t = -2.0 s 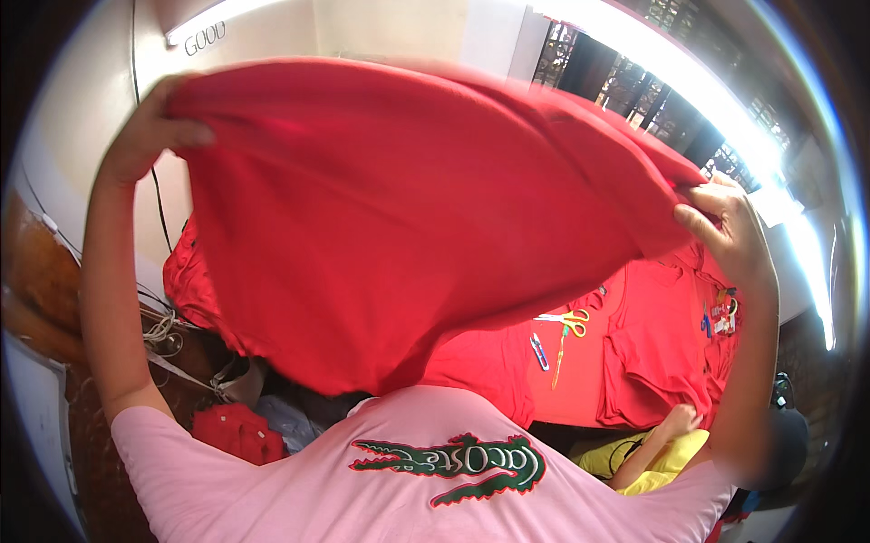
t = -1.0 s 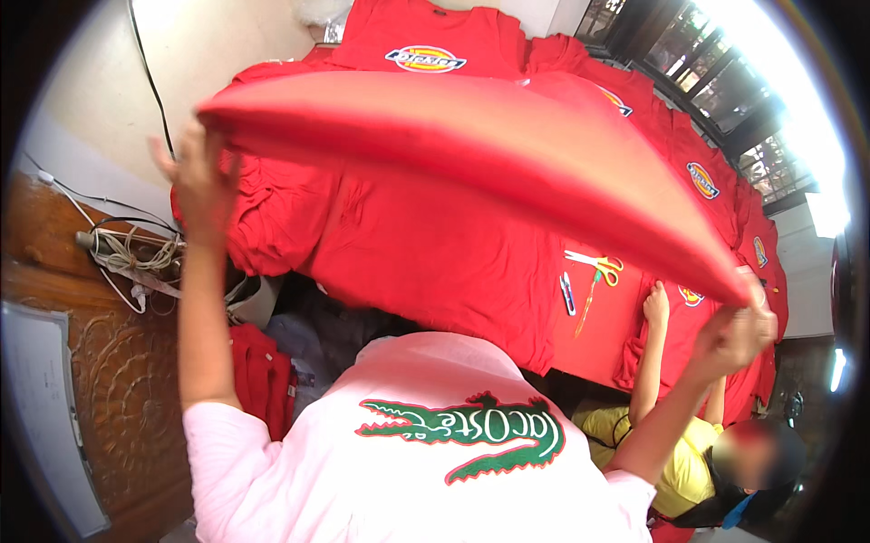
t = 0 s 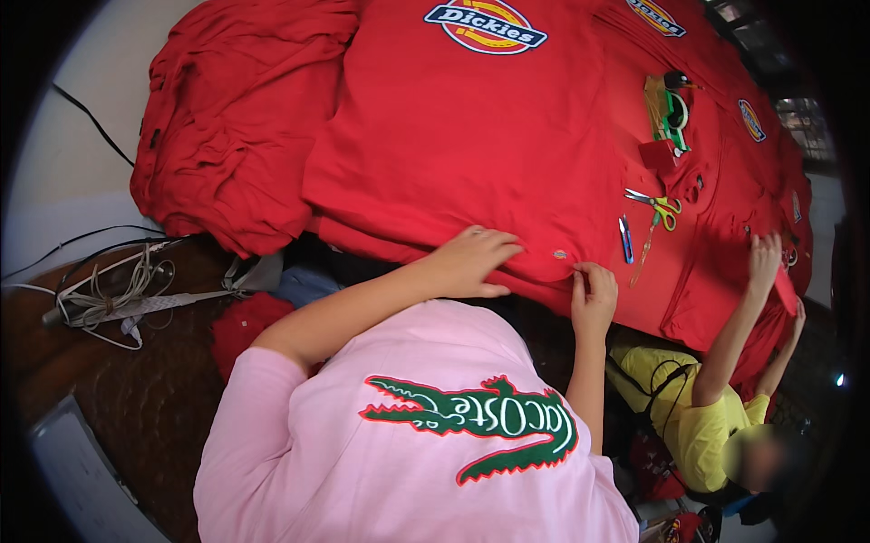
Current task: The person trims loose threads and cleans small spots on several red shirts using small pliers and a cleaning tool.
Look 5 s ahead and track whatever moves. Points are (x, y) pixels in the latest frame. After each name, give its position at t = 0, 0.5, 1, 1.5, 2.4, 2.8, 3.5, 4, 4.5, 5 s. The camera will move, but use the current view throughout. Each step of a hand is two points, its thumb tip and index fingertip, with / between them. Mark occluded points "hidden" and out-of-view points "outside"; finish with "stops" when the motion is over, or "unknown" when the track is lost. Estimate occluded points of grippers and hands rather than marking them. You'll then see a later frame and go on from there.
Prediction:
red Dickies T-shirt: (462, 136) (462, 129) (469, 108) outside (473, 128) (475, 126) (519, 100) (516, 129) (404, 179) (390, 174)
left hand: (506, 287)/(517, 248) (516, 215)/(524, 207) (254, 141)/(252, 139) unknown
right hand: (581, 273)/(581, 267) (590, 274)/(600, 249) (658, 286)/(674, 242) unknown

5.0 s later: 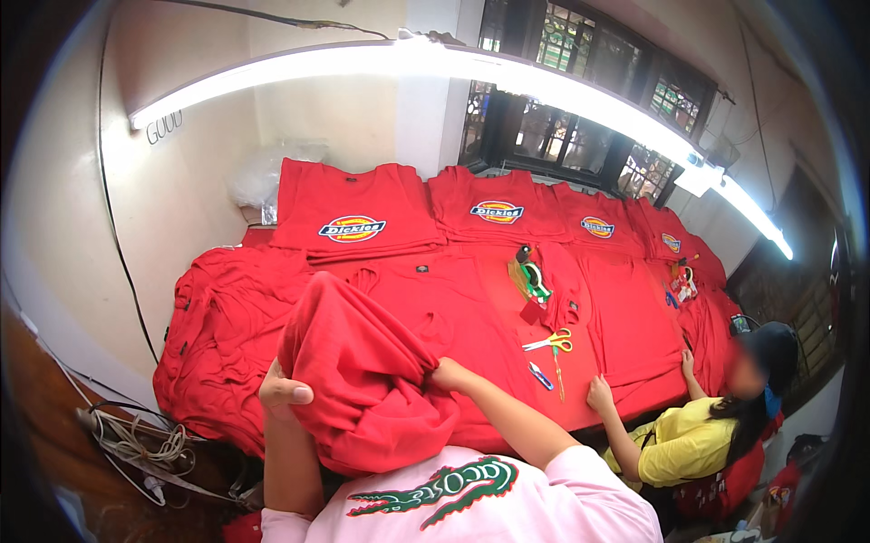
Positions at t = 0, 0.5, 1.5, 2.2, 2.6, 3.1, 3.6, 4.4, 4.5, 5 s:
red Dickies T-shirt: (364, 380) (375, 342) (420, 244) (450, 326) (411, 255) (391, 384) (400, 379) (305, 541) outside outside
left hand: (303, 396)/(312, 327) (382, 388)/(384, 376) (206, 265)/(211, 250) (168, 387)/(140, 357) (164, 294)/(148, 271) (326, 496)/(319, 488) (326, 378)/(297, 370) outside unknown
right hand: (402, 383)/(401, 377) (431, 295)/(372, 274) (609, 234)/(598, 202) (681, 228)/(671, 228) (627, 195)/(618, 189) (521, 391)/(511, 394) (456, 330)/(455, 333) (360, 277)/(340, 267) (328, 280)/(308, 273) (248, 345)/(226, 344)

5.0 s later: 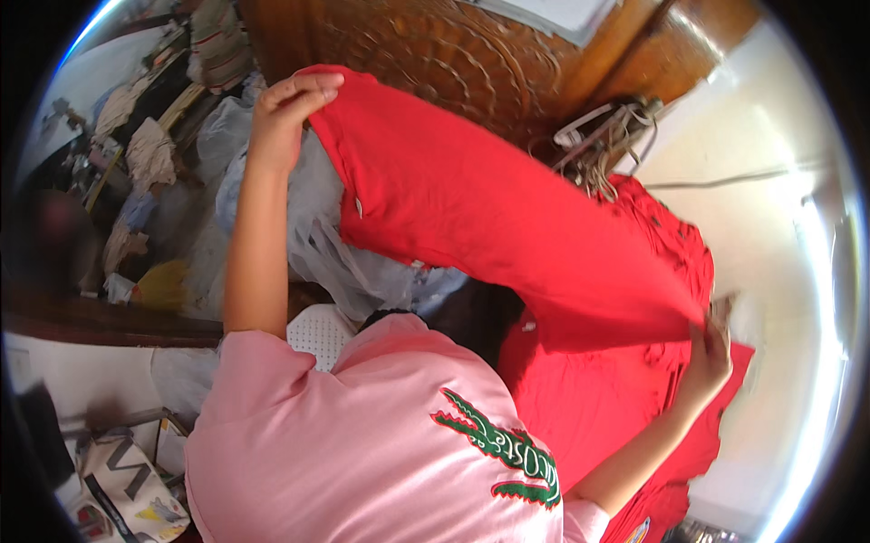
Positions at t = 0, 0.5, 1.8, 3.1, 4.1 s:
red Dickies T-shirt: (503, 217) (479, 225) (478, 297) (437, 204) (506, 265)
left hand: (330, 95)/(338, 79) (430, 97)/(433, 88) (491, 289)/(470, 282) (380, 199)/(370, 189) (496, 269)/(503, 258)
right hand: (700, 337)/(708, 318) (675, 252)/(674, 248) (499, 282)/(501, 267) (541, 351)/(547, 339) (534, 369)/(556, 361)

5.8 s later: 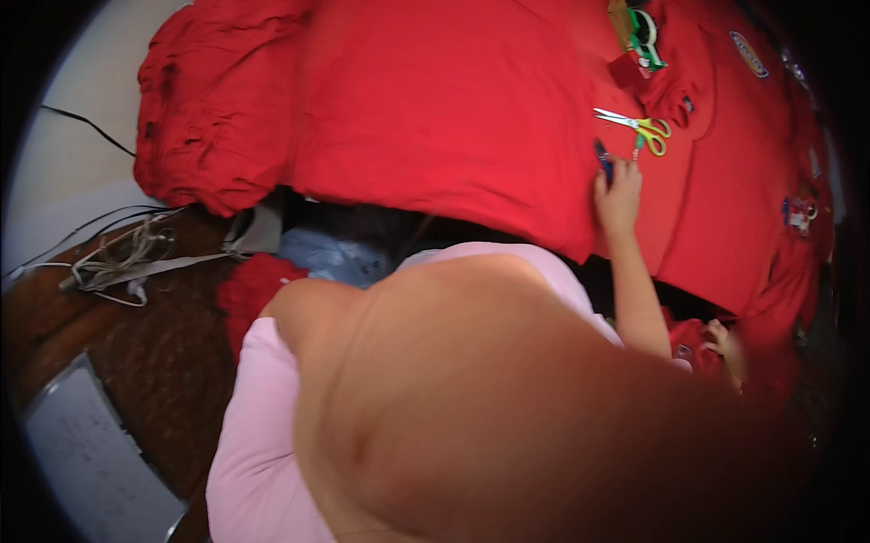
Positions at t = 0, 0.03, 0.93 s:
small blue thread snips: (604, 160) (602, 159) (599, 106)
left hand: outside/(704, 521) outside/(716, 509) (377, 128)/(376, 118)
right hand: (604, 173)/(612, 161) (602, 174)/(610, 162) (606, 117)/(606, 115)

